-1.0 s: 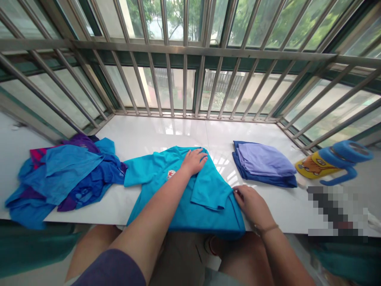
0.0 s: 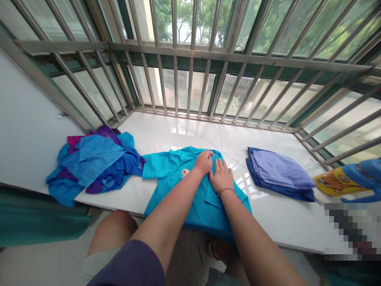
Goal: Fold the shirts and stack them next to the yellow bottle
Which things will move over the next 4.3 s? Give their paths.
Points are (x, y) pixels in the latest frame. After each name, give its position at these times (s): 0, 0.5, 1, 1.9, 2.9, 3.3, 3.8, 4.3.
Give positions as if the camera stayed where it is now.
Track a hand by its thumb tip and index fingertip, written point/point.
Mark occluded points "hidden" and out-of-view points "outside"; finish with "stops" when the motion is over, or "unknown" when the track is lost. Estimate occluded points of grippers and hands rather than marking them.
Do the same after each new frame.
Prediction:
turquoise T-shirt with white print: (199, 197) (191, 196) (196, 199) (196, 198) (189, 194) stops
left hand: (209, 156)/(215, 156) (142, 178)/(136, 183) (179, 180)/(181, 178) (162, 180)/(166, 178) (151, 169)/(152, 173) (152, 170)/(152, 173) (159, 171)/(155, 170) (148, 167)/(147, 165)
right hand: (210, 168)/(216, 160) (210, 167)/(216, 159) (210, 168)/(216, 159) (210, 168)/(216, 160) (181, 146)/(182, 144) (172, 165)/(177, 168) (157, 139)/(161, 141) (184, 138)/(183, 140)

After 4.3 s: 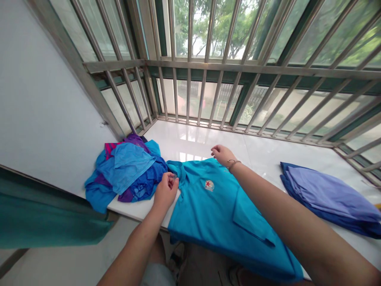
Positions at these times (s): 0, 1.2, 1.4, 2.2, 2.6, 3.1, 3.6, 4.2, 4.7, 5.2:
turquoise T-shirt with white print: (221, 214) (216, 209) (215, 208) (216, 210) (221, 211) (234, 211) (227, 211) (230, 210) (244, 219) (237, 215)
left hand: (177, 179)/(174, 177) (179, 171)/(174, 168) (171, 175)/(171, 172) (161, 187)/(164, 181) (209, 187)/(209, 178) (195, 169)/(193, 165) (185, 154)/(183, 157) (202, 150)/(199, 150) (219, 223)/(216, 219) (198, 182)/(204, 181)
right hand: (212, 150)/(209, 152) (214, 156)/(216, 155) (214, 156)/(214, 157) (221, 152)/(219, 152) (239, 168)/(243, 171) (256, 159)/(257, 160) (231, 153)/(232, 156) (228, 154)/(227, 153) (242, 167)/(237, 167) (234, 157)/(230, 155)

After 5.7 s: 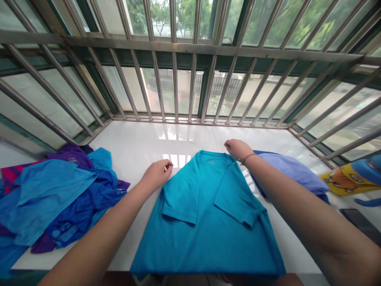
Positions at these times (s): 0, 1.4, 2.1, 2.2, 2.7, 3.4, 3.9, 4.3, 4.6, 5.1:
turquoise T-shirt with white print: (207, 218) (199, 215) (198, 211) (198, 211) (195, 207) (197, 221) (197, 217) (198, 217) (201, 203) (202, 206)
left hand: (172, 167)/(173, 168) (197, 151)/(200, 150) (195, 142)/(192, 140) (189, 145)/(185, 143) (179, 138)/(178, 138) (159, 180)/(169, 176) (161, 166)/(168, 166) (170, 169)/(168, 165) (168, 148)/(167, 147) (151, 219)/(156, 216)
right hand: (225, 147)/(222, 147) (218, 199)/(219, 187) (233, 172)/(232, 174) (226, 158)/(226, 161) (206, 136)/(208, 135) (234, 183)/(227, 178) (237, 169)/(229, 167) (222, 172)/(223, 167) (231, 152)/(229, 150) (245, 230)/(236, 220)

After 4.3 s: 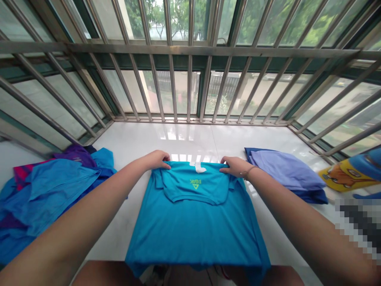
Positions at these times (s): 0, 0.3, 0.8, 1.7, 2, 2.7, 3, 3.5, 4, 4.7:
turquoise T-shirt with white print: (196, 213) (199, 200) (199, 202) (197, 218) (197, 223) (198, 224) (218, 220) (220, 222) (192, 226) (223, 219)
left hand: (169, 168)/(168, 164) (167, 147)/(165, 146) (150, 214)/(155, 212) (145, 230)/(154, 218) (142, 209)/(149, 205) (134, 260)/(149, 249) (164, 281)/(181, 268) (163, 215)/(170, 207) (159, 210)/(170, 199) (159, 209)/(169, 202)
right hand: (220, 170)/(221, 165) (228, 150)/(227, 148) (241, 225)/(233, 215) (246, 237)/(240, 227) (254, 224)/(247, 218) (265, 267)/(248, 252) (281, 231)/(271, 220) (268, 207)/(282, 208) (178, 272)/(171, 278) (270, 213)/(284, 217)

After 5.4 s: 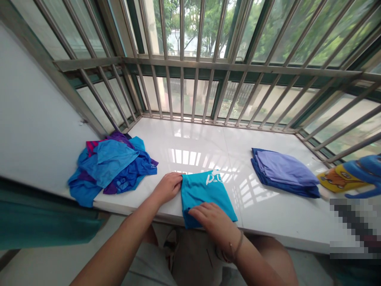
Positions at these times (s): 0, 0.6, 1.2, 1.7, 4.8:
turquoise T-shirt with white print: (207, 195) (205, 198) (216, 201) (217, 201) (310, 137)
left hand: (180, 183)/(187, 181) (181, 180)/(182, 178) (180, 179)/(180, 184) (179, 178)/(179, 183) (178, 177)/(177, 183)

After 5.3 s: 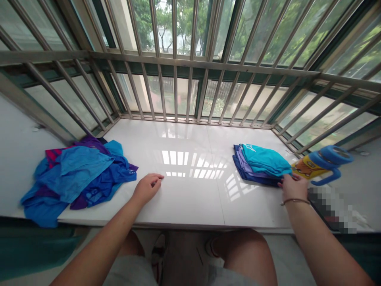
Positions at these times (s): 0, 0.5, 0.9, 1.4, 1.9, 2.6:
turquoise T-shirt with white print: (270, 146) (262, 159) (262, 160) (263, 159) (267, 163) (267, 163)

